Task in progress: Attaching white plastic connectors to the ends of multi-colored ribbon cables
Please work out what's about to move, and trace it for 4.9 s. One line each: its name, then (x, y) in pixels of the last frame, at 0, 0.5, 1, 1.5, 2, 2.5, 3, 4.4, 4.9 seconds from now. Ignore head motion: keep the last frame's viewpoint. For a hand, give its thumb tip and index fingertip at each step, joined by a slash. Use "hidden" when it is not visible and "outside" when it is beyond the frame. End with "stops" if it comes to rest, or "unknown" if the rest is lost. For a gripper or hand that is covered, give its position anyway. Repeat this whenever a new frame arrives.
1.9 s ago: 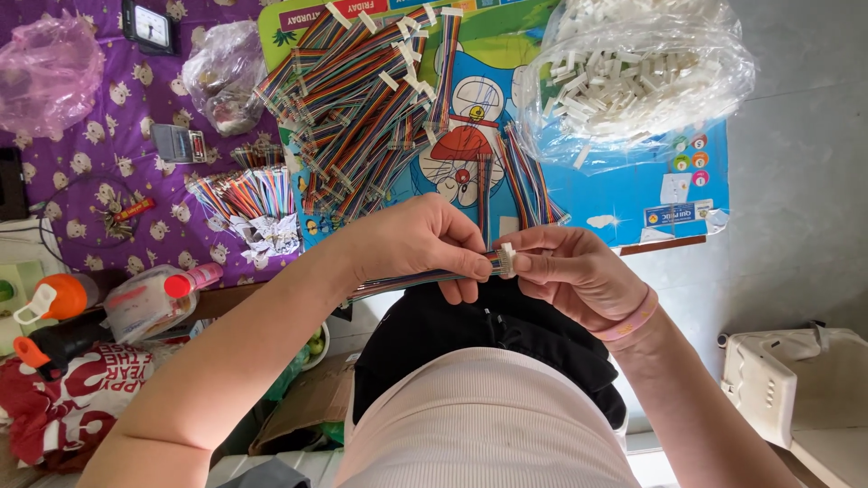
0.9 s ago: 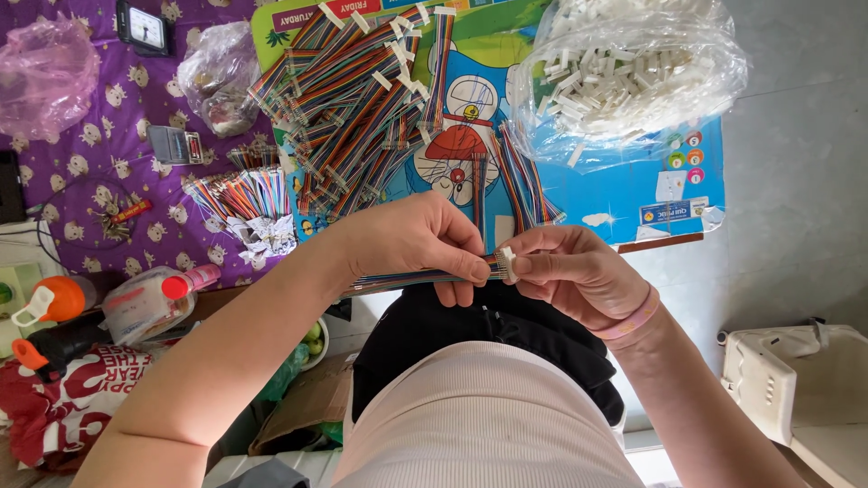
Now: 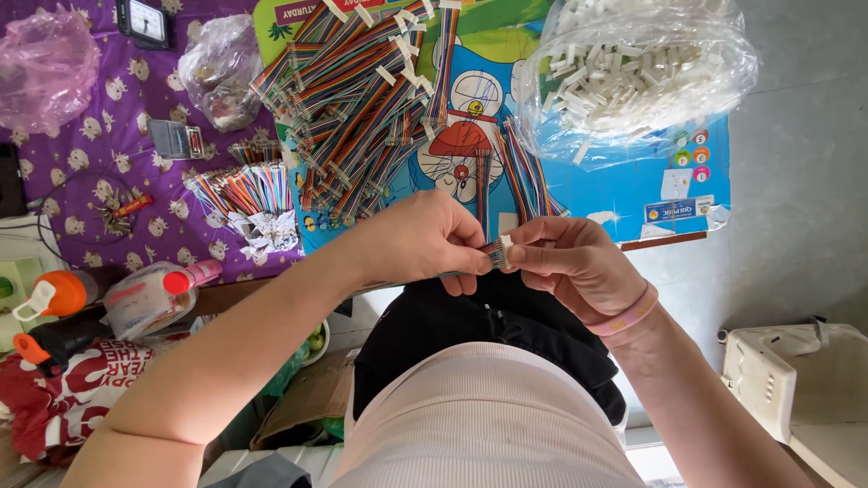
multi-colored ribbon cable: (441, 272) (489, 250) (459, 273) (482, 260) (487, 248) (391, 235) (350, 159) hidden hidden
multi-colored ribbon cable: (483, 199) (483, 199) (483, 199) (483, 199) (483, 199) (483, 199) (483, 199) (467, 174) (481, 197)
left hand: (487, 267)/(486, 279) (491, 262)/(485, 278) (473, 260)/(475, 285) (485, 255)/(474, 285) (483, 249)/(473, 257) (490, 245)/(470, 253) (438, 158)/(431, 142) (497, 222)/(503, 216) (456, 126)/(477, 122)
right hand: (508, 258)/(499, 247) (503, 254)/(502, 242) (492, 267)/(492, 255) (497, 259)/(498, 254) (495, 254)/(493, 249) (504, 244)/(499, 236) (520, 236)/(515, 243) (486, 237)/(489, 249) (500, 257)/(510, 273)

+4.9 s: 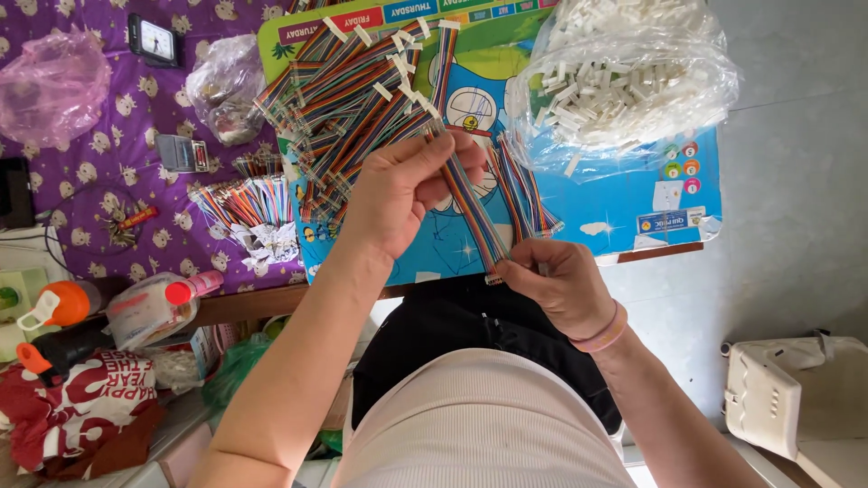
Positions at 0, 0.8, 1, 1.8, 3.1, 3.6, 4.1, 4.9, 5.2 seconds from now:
multi-colored ribbon cable: (468, 203) (476, 270) (477, 269) (469, 278) (441, 282) (480, 262) (414, 276) (410, 268) (413, 269)
white plastic connector: hidden hidden hidden hidden (497, 251) (507, 266) stops
left hand: (449, 137)/(470, 134) (516, 232)/(517, 236) (509, 234)/(515, 236) (509, 242)/(517, 239) (490, 265)/(498, 268) (494, 276)/(502, 278) (487, 273)/(492, 278) (478, 269)/(482, 277) (479, 271)/(485, 280)
right hand: (494, 265)/(505, 281) (517, 200)/(509, 211) (515, 202)/(504, 213) (511, 202)/(502, 220) (500, 254)/(488, 238) (501, 264)/(487, 250) (516, 267)/(504, 249) (508, 269)/(499, 254) (506, 267)/(497, 259)

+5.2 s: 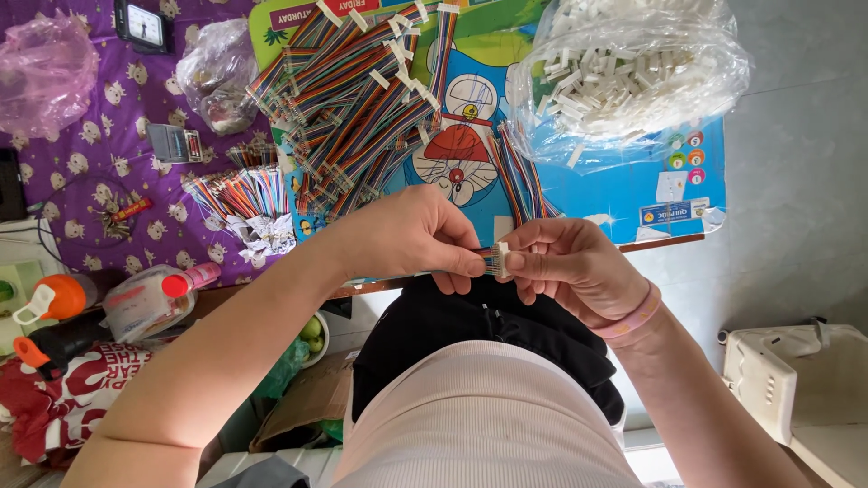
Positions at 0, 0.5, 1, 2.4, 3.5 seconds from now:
multi-colored ribbon cable: (414, 275) (483, 255) (478, 269) (430, 284) (456, 285)
white plastic connector: (502, 260) (497, 252) (493, 261) (511, 264) (489, 278)
left hand: (480, 268)/(486, 277) (481, 262)/(480, 283) (471, 265)/(481, 284) (482, 245)/(478, 270) (478, 253)/(463, 282)
right hand: (507, 264)/(498, 255) (493, 261)/(493, 252) (494, 268)/(488, 260) (509, 266)/(503, 260) (483, 287)/(485, 278)

